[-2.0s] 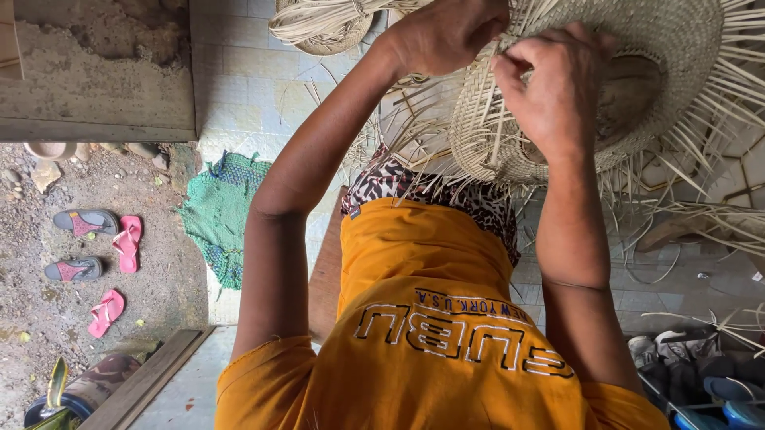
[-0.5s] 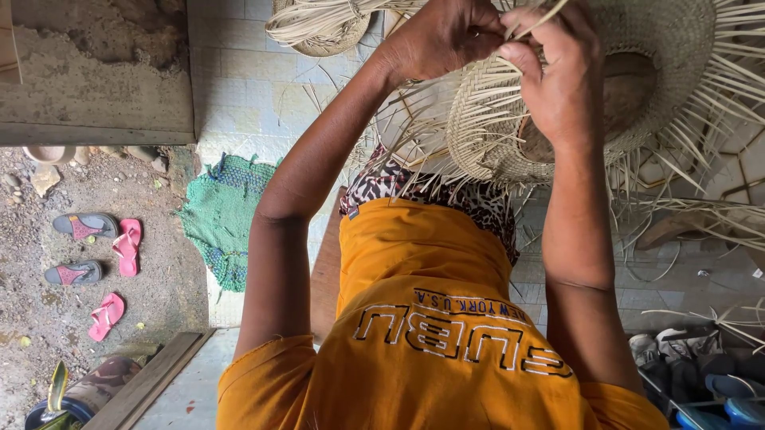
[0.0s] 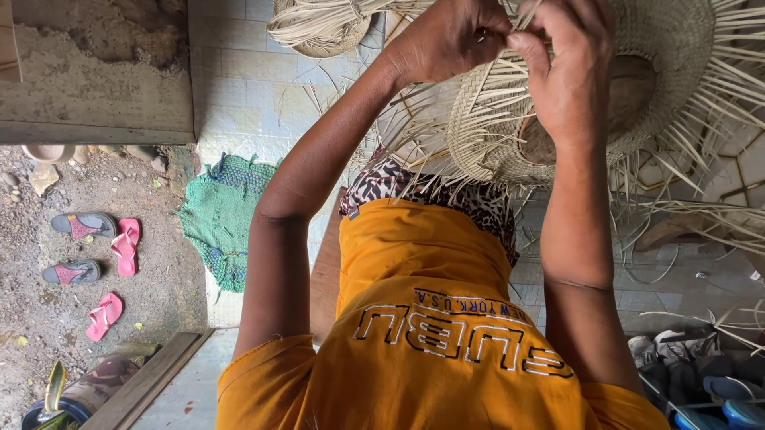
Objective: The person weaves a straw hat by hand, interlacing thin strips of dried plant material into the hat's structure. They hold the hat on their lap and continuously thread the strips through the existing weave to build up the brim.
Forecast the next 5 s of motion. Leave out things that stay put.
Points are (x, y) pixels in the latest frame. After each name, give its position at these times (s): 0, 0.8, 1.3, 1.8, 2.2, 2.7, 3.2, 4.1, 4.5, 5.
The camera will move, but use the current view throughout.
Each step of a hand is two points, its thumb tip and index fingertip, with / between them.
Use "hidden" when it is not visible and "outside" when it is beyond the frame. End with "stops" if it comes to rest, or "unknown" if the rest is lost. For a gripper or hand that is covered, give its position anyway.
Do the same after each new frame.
unfinished straw hat on wooden form: (600, 69) (581, 74) (588, 81) (592, 86) (600, 96) (597, 98) (597, 91) (585, 74) (585, 72) (570, 65)
left hand: (500, 41)/(514, 56) (522, 40)/(492, 50) (520, 34)/(487, 49) (525, 51)/(486, 73) (496, 121)/(481, 140) (481, 127)/(474, 136) (483, 123)/(477, 112) (475, 109)/(471, 119) (457, 115)/(448, 129) (463, 112)/(460, 121)
right hand: (512, 22)/(528, 31) (539, 99)/(546, 83) (582, 139)/(592, 125) (608, 136)/(593, 122) (624, 137)/(607, 123) (616, 139)/(623, 122) (496, 112)/(483, 98) (460, 133)/(463, 133) (456, 135)/(484, 147) (484, 91)/(495, 95)

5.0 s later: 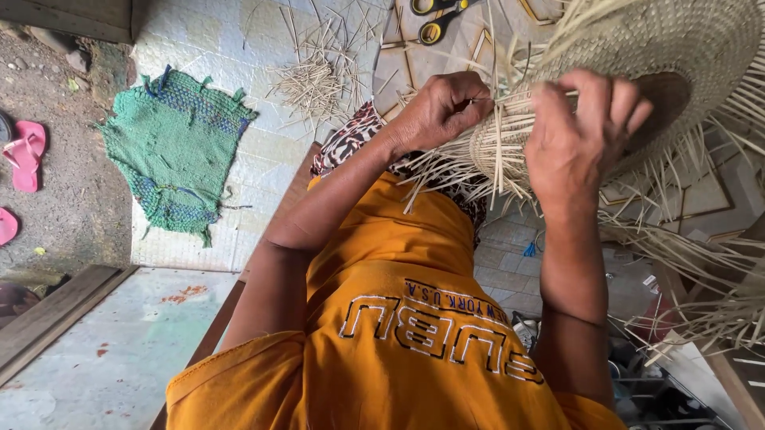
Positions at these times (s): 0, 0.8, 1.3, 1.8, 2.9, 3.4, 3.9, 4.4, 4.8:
unfinished straw hat on wooden form: (622, 86) (635, 93) (623, 98) (626, 100) (614, 101) stops
left hand: (492, 105)/(483, 114) (504, 115)/(500, 117) (505, 109)/(496, 120) (499, 100)/(503, 93) (489, 106)/(487, 115) (491, 110)/(500, 113) (497, 104)/(500, 114) (499, 95)/(503, 88) (510, 91)/(501, 101)
right hand: (519, 88)/(529, 95) (503, 106)/(514, 93) (506, 108)/(512, 111) (510, 101)/(510, 81) (517, 103)/(517, 97) (504, 92)/(508, 85) (505, 100)/(520, 85) (514, 101)/(513, 88) (478, 118)/(504, 115)

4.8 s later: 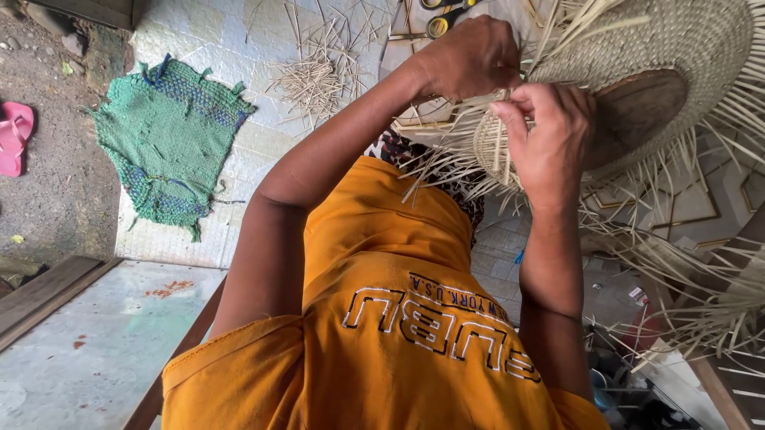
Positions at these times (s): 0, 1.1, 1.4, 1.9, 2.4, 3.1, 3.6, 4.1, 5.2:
left hand: (517, 80)/(507, 90) (513, 86)/(505, 98) (512, 91)/(517, 93) (523, 91)/(524, 73) (540, 72)/(493, 82) (503, 80)/(507, 88) (518, 83)/(527, 90) (526, 80)/(521, 91) (512, 66)/(501, 78)
right hand: (487, 103)/(512, 100) (519, 73)/(535, 56) (533, 68)/(538, 68) (533, 72)/(531, 63) (484, 105)/(488, 105) (528, 74)/(536, 73) (530, 65)/(542, 70) (536, 69)/(547, 60) (491, 92)/(518, 98)

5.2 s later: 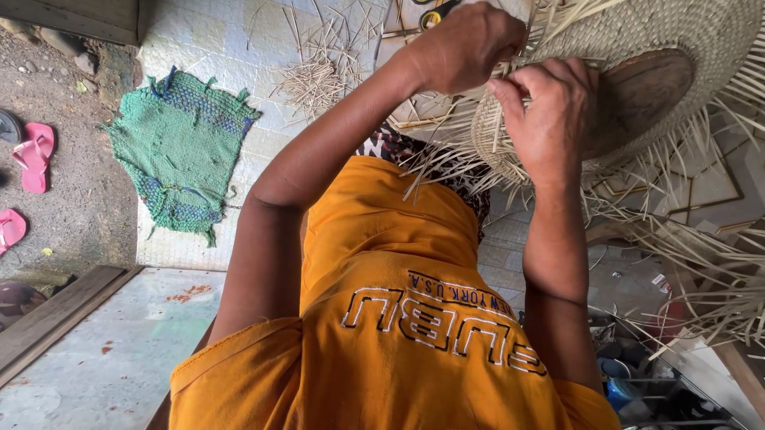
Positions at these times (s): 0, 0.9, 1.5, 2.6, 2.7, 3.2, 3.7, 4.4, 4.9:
unfinished straw hat on wooden form: (624, 72) (630, 74) (633, 72) (637, 74) (639, 75) (638, 72) (635, 73) (640, 73) (644, 71)
left hand: (504, 55)/(493, 68) (513, 70)/(511, 81) (521, 68)/(523, 76) (530, 63)/(532, 53) (536, 66)/(530, 58) (541, 50)/(517, 62) (505, 45)/(501, 59) (523, 58)/(516, 72) (520, 58)/(515, 69)
right hand: (483, 84)/(511, 88) (525, 58)/(535, 39) (530, 51)/(538, 49) (538, 52)/(535, 43) (533, 54)/(538, 53) (510, 68)/(515, 72) (527, 58)/(535, 66) (530, 61)/(535, 48) (530, 55)/(539, 46)

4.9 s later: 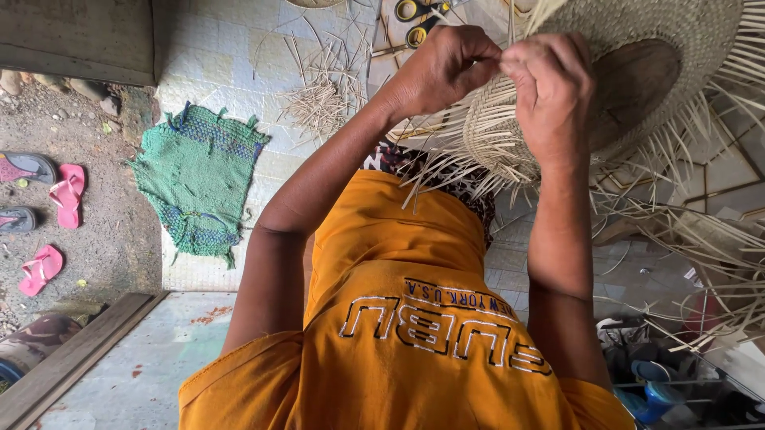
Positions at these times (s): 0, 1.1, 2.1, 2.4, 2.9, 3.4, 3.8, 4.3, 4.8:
unfinished straw hat on wooden form: (612, 64) (625, 69) (629, 68) (623, 69) (622, 72) (627, 69) (622, 68) stops
left hand: (493, 63)/(489, 74) (510, 64)/(495, 71) (508, 52)/(511, 43) (525, 44)/(497, 59) (496, 47)/(491, 59) (514, 57)/(503, 69) (513, 56)/(500, 66) (515, 53)/(498, 68) (520, 54)/(497, 71)
right hand: (501, 60)/(508, 51) (516, 53)/(523, 54) (521, 51)/(522, 46) (481, 73)/(495, 75) (517, 47)/(534, 56) (523, 44)/(520, 48) (521, 50)/(520, 51) (517, 52)/(521, 51) (524, 60)/(530, 71)

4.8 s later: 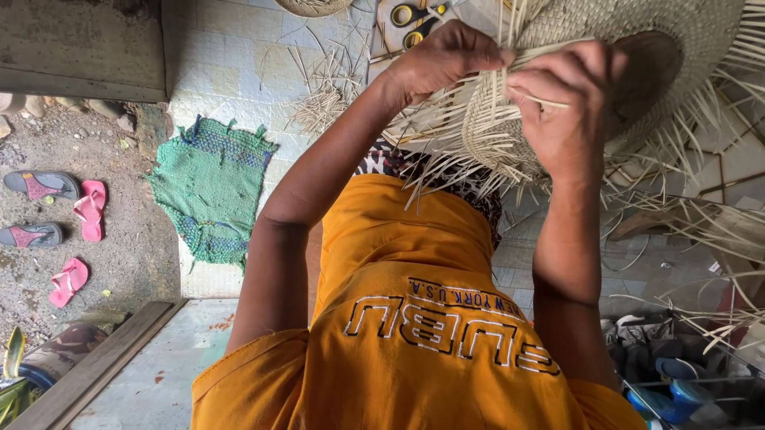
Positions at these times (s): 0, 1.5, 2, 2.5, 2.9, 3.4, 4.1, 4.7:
unfinished straw hat on wooden form: (614, 60) (614, 64) (620, 67) (622, 65) (621, 64) (635, 61) (637, 86) (647, 89)
left hand: (513, 53)/(491, 71) (489, 43)/(476, 58) (501, 51)/(486, 64) (501, 51)/(507, 58) (509, 52)/(493, 61) (518, 63)/(513, 55) (507, 40)/(495, 63) (519, 53)/(512, 67)
right hand: (517, 59)/(523, 70) (482, 69)/(502, 89) (520, 66)/(521, 37) (513, 43)/(512, 41) (520, 41)/(521, 47) (536, 41)/(528, 34) (486, 67)/(517, 77) (512, 73)/(533, 25)

